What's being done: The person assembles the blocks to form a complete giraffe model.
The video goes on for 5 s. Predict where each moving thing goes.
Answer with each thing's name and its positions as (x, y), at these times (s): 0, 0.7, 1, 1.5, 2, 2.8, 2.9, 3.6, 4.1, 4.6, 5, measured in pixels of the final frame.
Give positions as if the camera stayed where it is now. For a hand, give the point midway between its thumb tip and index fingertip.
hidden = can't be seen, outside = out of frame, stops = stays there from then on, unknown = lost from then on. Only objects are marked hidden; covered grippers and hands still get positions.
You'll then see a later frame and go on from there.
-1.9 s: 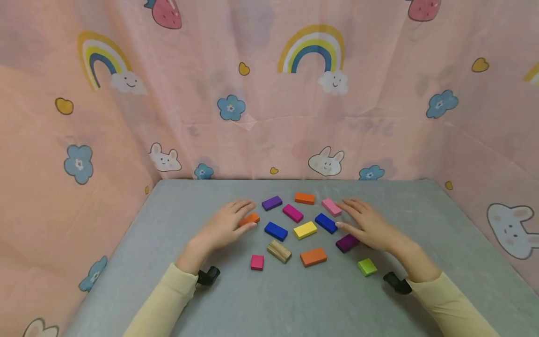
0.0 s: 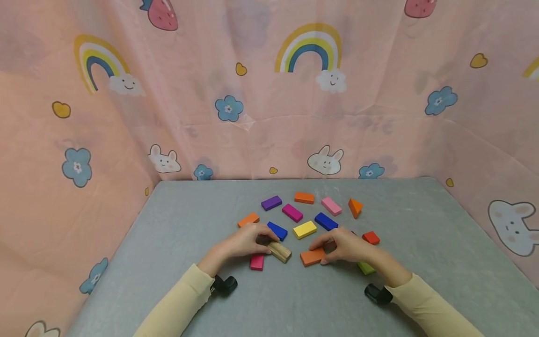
natural wood rectangular block: (280, 251) (280, 249) (282, 254) (284, 262) (285, 266) stops
orange rectangular block: (313, 256) (313, 256) (313, 256) (313, 256) (312, 256) (313, 256) (313, 256) (312, 255) (307, 250) (289, 250) (284, 251)
left hand: (283, 245) (282, 245) (284, 252) (286, 261) (286, 264) (287, 261) (287, 261) (288, 277) stops
right hand: (322, 255) (322, 255) (322, 255) (322, 255) (321, 254) (322, 255) (322, 254) (321, 254) (316, 249) (298, 249) (294, 251)

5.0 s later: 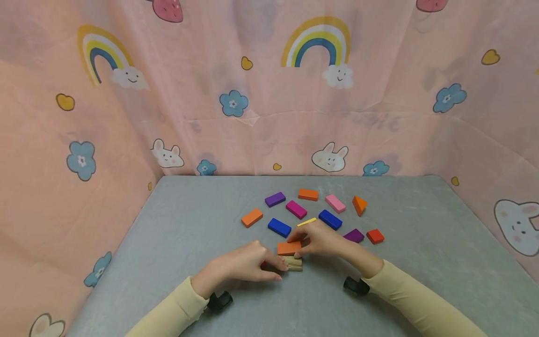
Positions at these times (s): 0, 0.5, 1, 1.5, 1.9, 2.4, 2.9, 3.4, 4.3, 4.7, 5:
dark purple rectangular block: (355, 237) (355, 237) (355, 237) (355, 237) (355, 237) (352, 239) (353, 239) (351, 237) (326, 249) (320, 255) (318, 260)
left hand: (292, 274) (292, 273) (291, 274) (296, 263) stops
right hand: (298, 249) (298, 249) (298, 249) (325, 235) (350, 232) (357, 235) (357, 237) (355, 236) (331, 250) (325, 256) (322, 260)

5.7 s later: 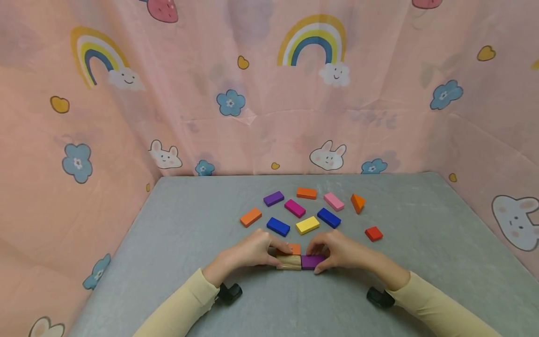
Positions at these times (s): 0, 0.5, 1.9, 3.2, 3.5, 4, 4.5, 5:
yellow rectangular block: (307, 225) (307, 225) (306, 225) (310, 225) (315, 235) (315, 246) stops
right hand: (318, 262) (317, 263) (315, 220) (317, 225) (322, 234) (323, 246) (322, 249) (320, 250)

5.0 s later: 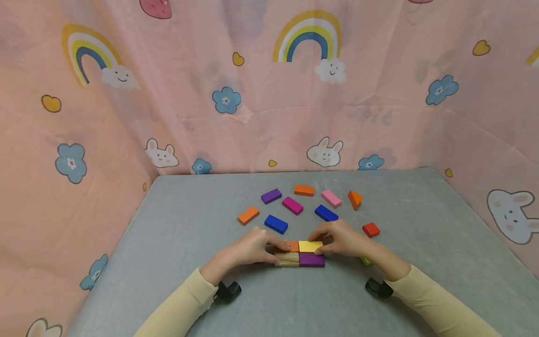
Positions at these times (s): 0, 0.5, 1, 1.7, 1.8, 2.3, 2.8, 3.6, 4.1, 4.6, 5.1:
blue rectangular block: (276, 224) (276, 224) (276, 224) (276, 224) (276, 224) (276, 224) (280, 223) (283, 226) (285, 228) (306, 223) (322, 243)
right hand: (318, 247) (317, 247) (317, 246) (295, 221) (292, 222) (289, 227) (292, 225) (290, 223) (291, 225) (311, 222) (327, 242)

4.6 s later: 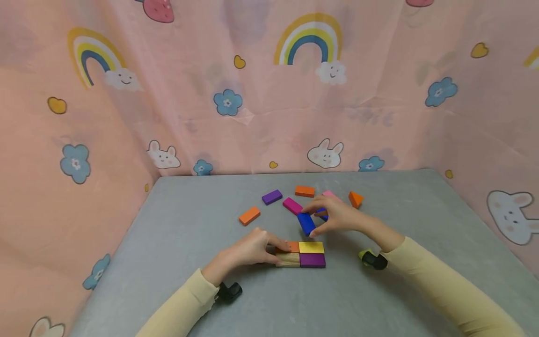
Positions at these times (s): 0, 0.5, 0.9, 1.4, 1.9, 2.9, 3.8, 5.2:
blue rectangular block: (307, 224) (322, 243) (326, 266) (324, 280) stops
right hand: (312, 223) (327, 243) (331, 266) (329, 278) (331, 278) (337, 278) (337, 278) (321, 257)

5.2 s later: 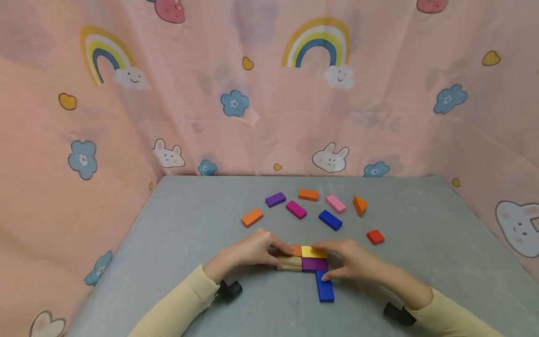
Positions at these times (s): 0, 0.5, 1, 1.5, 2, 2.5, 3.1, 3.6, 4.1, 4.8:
orange rectangular block: (252, 217) (252, 217) (252, 217) (252, 217) (252, 220) (252, 221) (264, 239) (276, 268) (281, 283) (279, 284)
left hand: (296, 259) (296, 259) (277, 223) (262, 215) (262, 218) (262, 220) (274, 239) (286, 267) (291, 282) (291, 284)

